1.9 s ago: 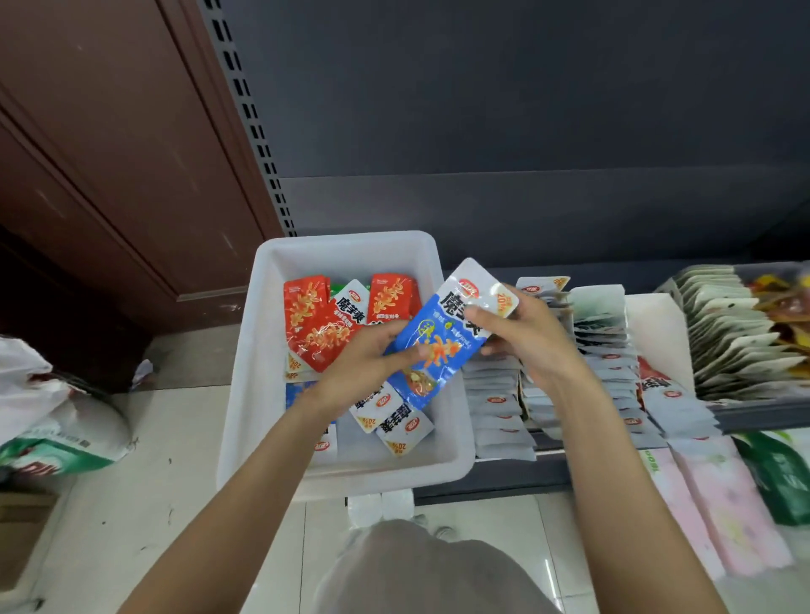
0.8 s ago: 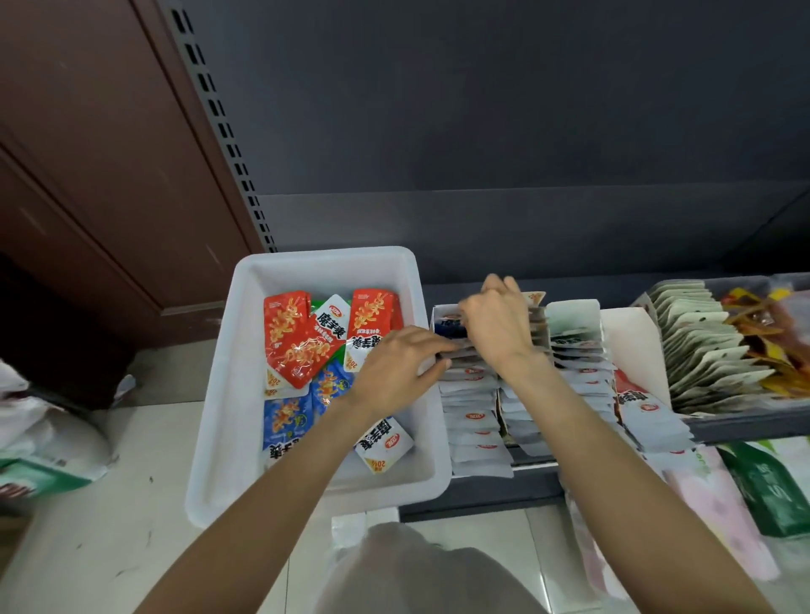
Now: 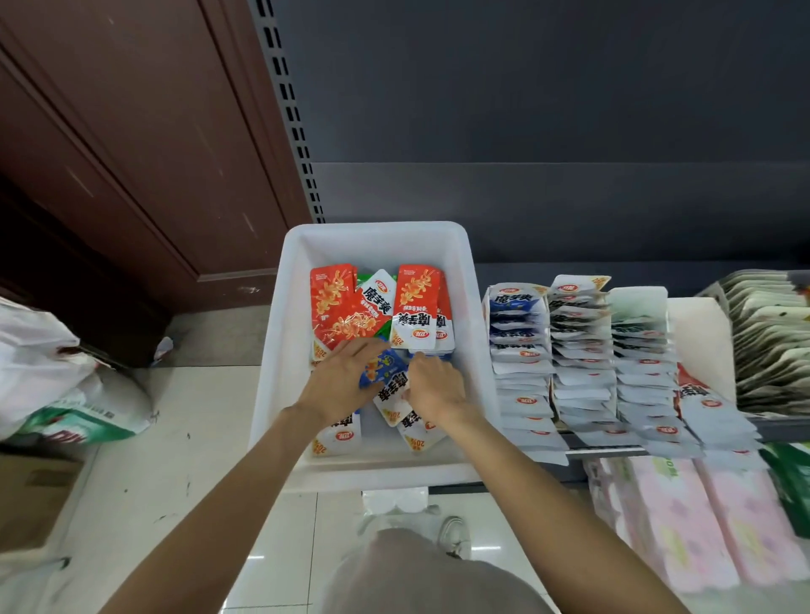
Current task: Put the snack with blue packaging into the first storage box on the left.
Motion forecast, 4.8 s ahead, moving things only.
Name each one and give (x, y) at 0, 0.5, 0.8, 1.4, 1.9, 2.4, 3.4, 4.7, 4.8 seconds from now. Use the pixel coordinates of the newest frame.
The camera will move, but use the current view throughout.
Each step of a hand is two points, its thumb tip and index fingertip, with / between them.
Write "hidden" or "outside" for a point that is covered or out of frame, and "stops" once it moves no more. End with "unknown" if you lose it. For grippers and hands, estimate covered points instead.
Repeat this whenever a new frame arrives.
blue snack packet: (389, 377) (469, 357) (564, 318) (538, 287) (508, 301) (515, 301) (515, 301) hidden hidden
blue snack packet: (418, 428) (418, 428) (418, 428) (418, 428) (418, 428) (401, 398) (617, 251) (523, 295) (518, 297)
left hand: (381, 381)/(386, 340) (447, 370)/(454, 358) (471, 309)/(482, 298) (502, 325)/(523, 319) (493, 328)/(504, 316) (382, 389)/(384, 346) (476, 294)/(482, 283) (398, 335)/(395, 319) (363, 365)/(360, 340)
right hand: (410, 383)/(415, 367) (488, 323)/(490, 313) (576, 311)/(578, 297) (553, 270)/(544, 263) (540, 290)/(524, 300) (394, 399)/(417, 372) (637, 249)/(671, 239) (488, 294)/(481, 280) (416, 340)/(404, 326)

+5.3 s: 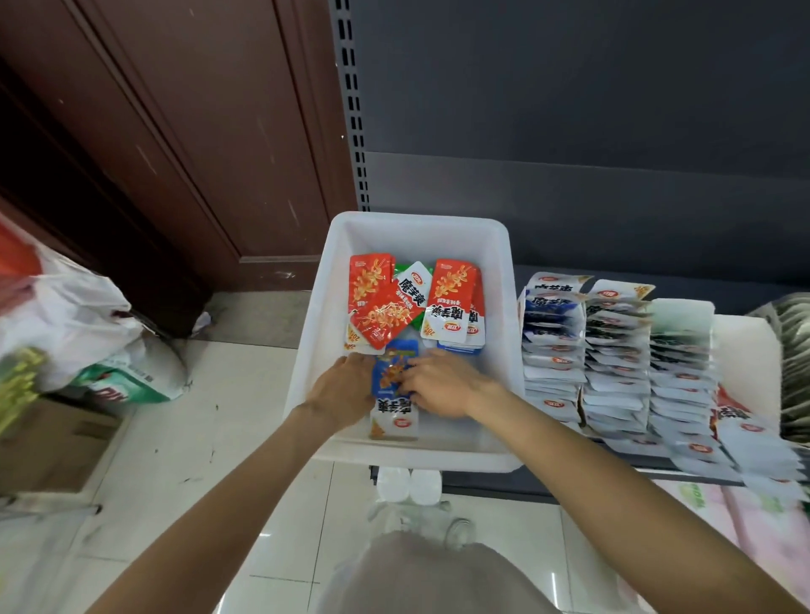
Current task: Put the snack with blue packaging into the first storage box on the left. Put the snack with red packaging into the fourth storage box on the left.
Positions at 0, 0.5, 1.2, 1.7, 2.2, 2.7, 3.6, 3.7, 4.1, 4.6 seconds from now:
blue snack packet: (396, 387) (413, 388) (504, 302) (648, 261) (575, 296) (548, 302) (555, 305) (555, 305) (555, 305) hidden
red snack packet: (449, 299) (449, 299) (449, 299) (449, 299) (449, 299) (449, 299) (446, 290) (443, 294) (441, 288) (473, 282)
left hand: (376, 387)/(379, 364) (420, 408)/(411, 364) (462, 304)/(458, 275) (604, 266)/(594, 261) (548, 287)/(556, 280) (524, 296)/(535, 289) (434, 330)/(442, 314) (423, 337)/(433, 321) (427, 317)/(419, 290) (477, 246)/(471, 209)
right hand: (408, 390)/(396, 389) (426, 390)/(421, 367) (506, 328)/(515, 327) (643, 257)/(661, 230) (587, 290)/(590, 286) (576, 302)/(576, 297) (459, 365)/(455, 351) (463, 357)/(461, 341) (437, 316)/(444, 314) (464, 285)/(483, 251)

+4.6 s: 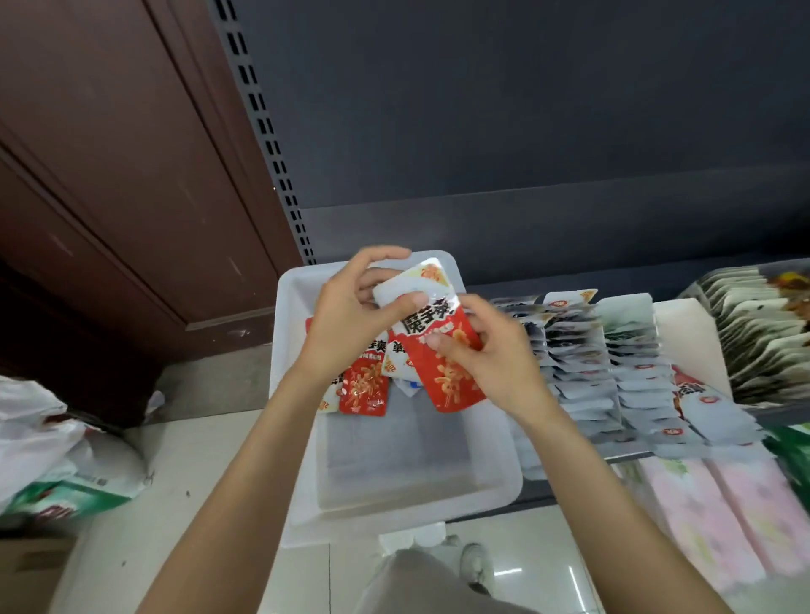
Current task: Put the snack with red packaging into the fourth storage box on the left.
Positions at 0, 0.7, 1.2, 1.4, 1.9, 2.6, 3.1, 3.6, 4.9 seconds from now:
red snack packet: (432, 334) outside (727, 381) (731, 368) hidden hidden hidden hidden hidden
red snack packet: (367, 373) (367, 373) (367, 373) (367, 373) (367, 373) (362, 332) (599, 373) (769, 387) (725, 380)
left hand: (428, 295)/(414, 259) (753, 363)/(763, 361) (702, 381)/(706, 363) (600, 361)/(587, 355) (343, 362)/(322, 336) (349, 330)/(346, 327) (569, 369)/(577, 352) (703, 371)/(702, 349) (374, 395)/(343, 369)
right hand: (424, 333)/(434, 296) outside (753, 434)/(737, 394) (720, 405)/(698, 378) (392, 359)/(381, 333) (388, 333)/(401, 299) (631, 371)/(623, 365) outside (480, 401)/(455, 388)

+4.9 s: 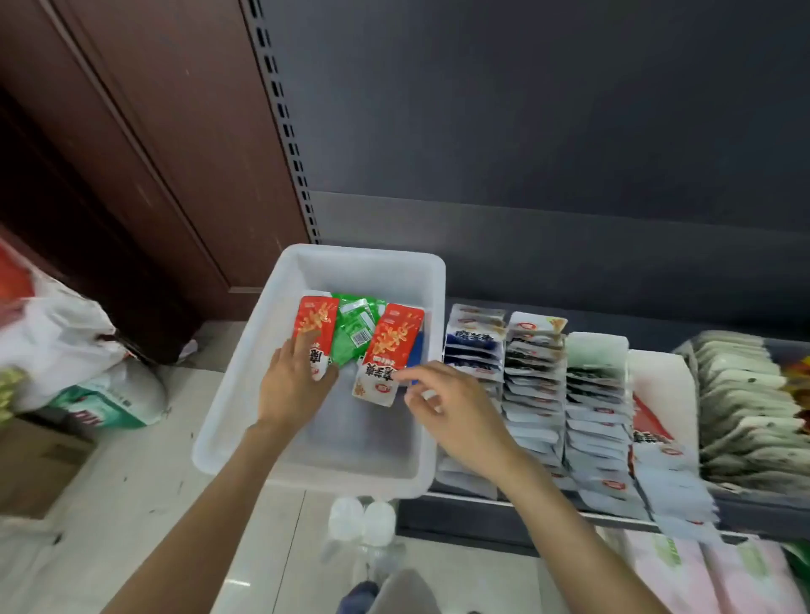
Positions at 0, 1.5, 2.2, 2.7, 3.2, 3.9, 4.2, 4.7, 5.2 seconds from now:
red snack packet: (313, 335) (530, 355) (680, 435) (648, 425) (648, 425) hidden hidden hidden hidden
red snack packet: hidden (328, 364) (328, 364) (328, 364) (332, 359) (320, 325) (439, 344) (739, 446) (669, 428)
left hand: (333, 369)/(313, 338) (450, 338)/(456, 328) (686, 422)/(689, 418) (515, 360)/(512, 362) (338, 371)/(318, 335) (314, 323)/(336, 318) (401, 353)/(388, 394) (716, 432)/(719, 425) (669, 452)/(671, 439)
right hand: (407, 390)/(388, 372) (568, 359)/(568, 351) (709, 437)/(712, 429) (638, 388)/(619, 372) (364, 386)/(365, 348) (338, 364)/(347, 355) (479, 353)/(487, 346) outside/(802, 472) (705, 473)/(695, 453)

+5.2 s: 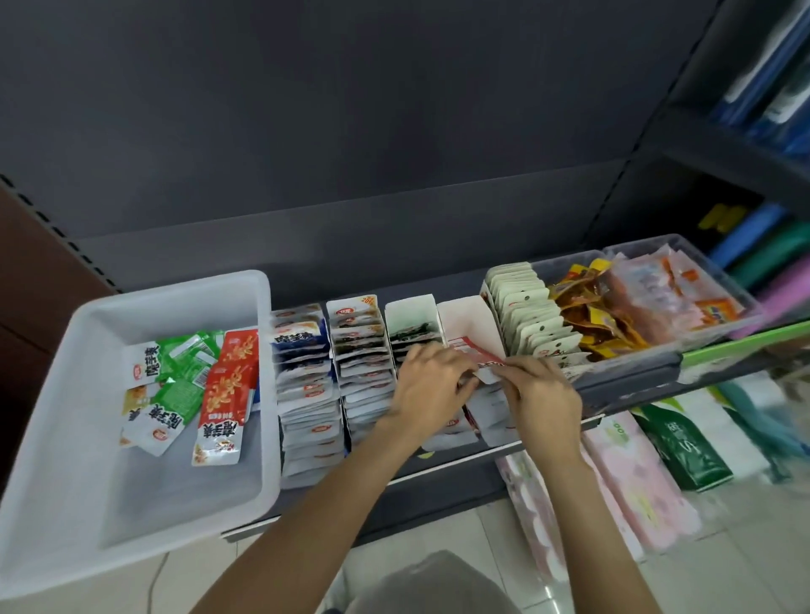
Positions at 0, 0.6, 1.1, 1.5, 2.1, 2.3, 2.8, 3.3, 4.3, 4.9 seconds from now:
red snack packet: (224, 411) (224, 411) (218, 418) (152, 418) (216, 389) (318, 395) (521, 347) (469, 358) (434, 368) (434, 368)
red snack packet: (240, 346) (240, 346) (240, 346) (240, 346) (240, 346) (240, 346) (240, 346) (240, 346) (227, 366) (139, 414)
left hand: (477, 379)/(478, 368) (202, 379)/(186, 369) (225, 438)/(196, 410) (121, 411)/(122, 406) (199, 387)/(187, 364) (308, 386)/(315, 366) (472, 377)/(473, 345) (464, 377)/(465, 364) (205, 415)/(199, 399) (123, 394)/(118, 391)
right hand: (510, 384)/(498, 371) (272, 361)/(263, 352) (231, 415)/(211, 364) (168, 411)/(183, 404) (225, 392)/(246, 351) (338, 369)/(355, 307) (550, 342)/(560, 328) (478, 387)/(469, 377) (213, 404)/(224, 368) (134, 421)/(158, 386)

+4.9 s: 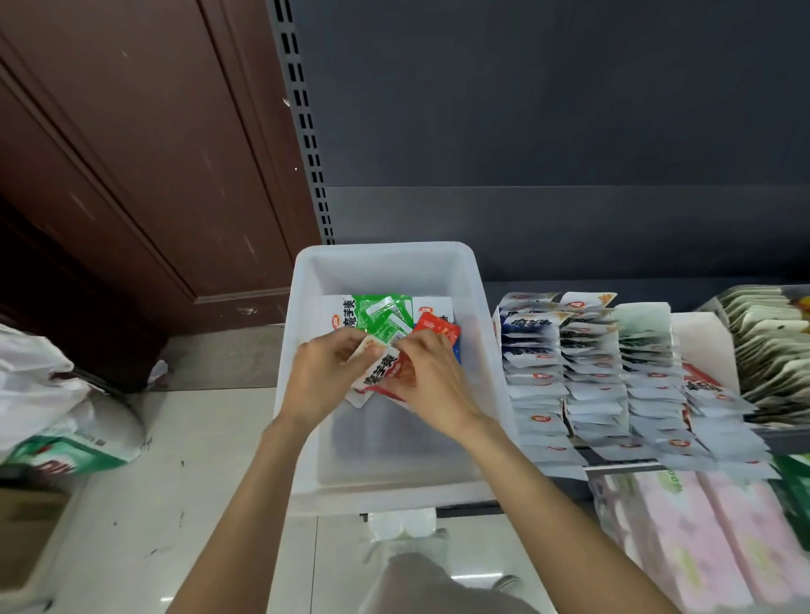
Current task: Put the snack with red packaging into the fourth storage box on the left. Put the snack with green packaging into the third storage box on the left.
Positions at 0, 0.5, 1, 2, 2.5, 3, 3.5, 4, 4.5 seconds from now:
red snack packet: (386, 370) (593, 360) outside (745, 373) (705, 374) (705, 374) (705, 374) hidden hidden
red snack packet: (437, 333) (437, 333) (437, 333) (437, 333) (430, 359) (425, 391) (428, 401) stops
green snack packet: (367, 362) (367, 362) (367, 362) (367, 362) (373, 359) (374, 339) (401, 333) (654, 309) (673, 316)
left hand: (381, 348)/(380, 345) (551, 379)/(558, 359) (727, 404)/(719, 381) (641, 375)/(626, 366) (369, 380)/(348, 351) (375, 347)/(360, 324) (352, 325)/(375, 331) (526, 305)/(531, 281) (635, 356)/(640, 338)
right hand: (378, 375)/(391, 344) (629, 344)/(665, 314) outside (741, 369)/(711, 356) (427, 368)/(408, 348) (410, 389)/(410, 357) (430, 316)/(423, 325) (683, 325)/(694, 322) (729, 317)/(707, 303)

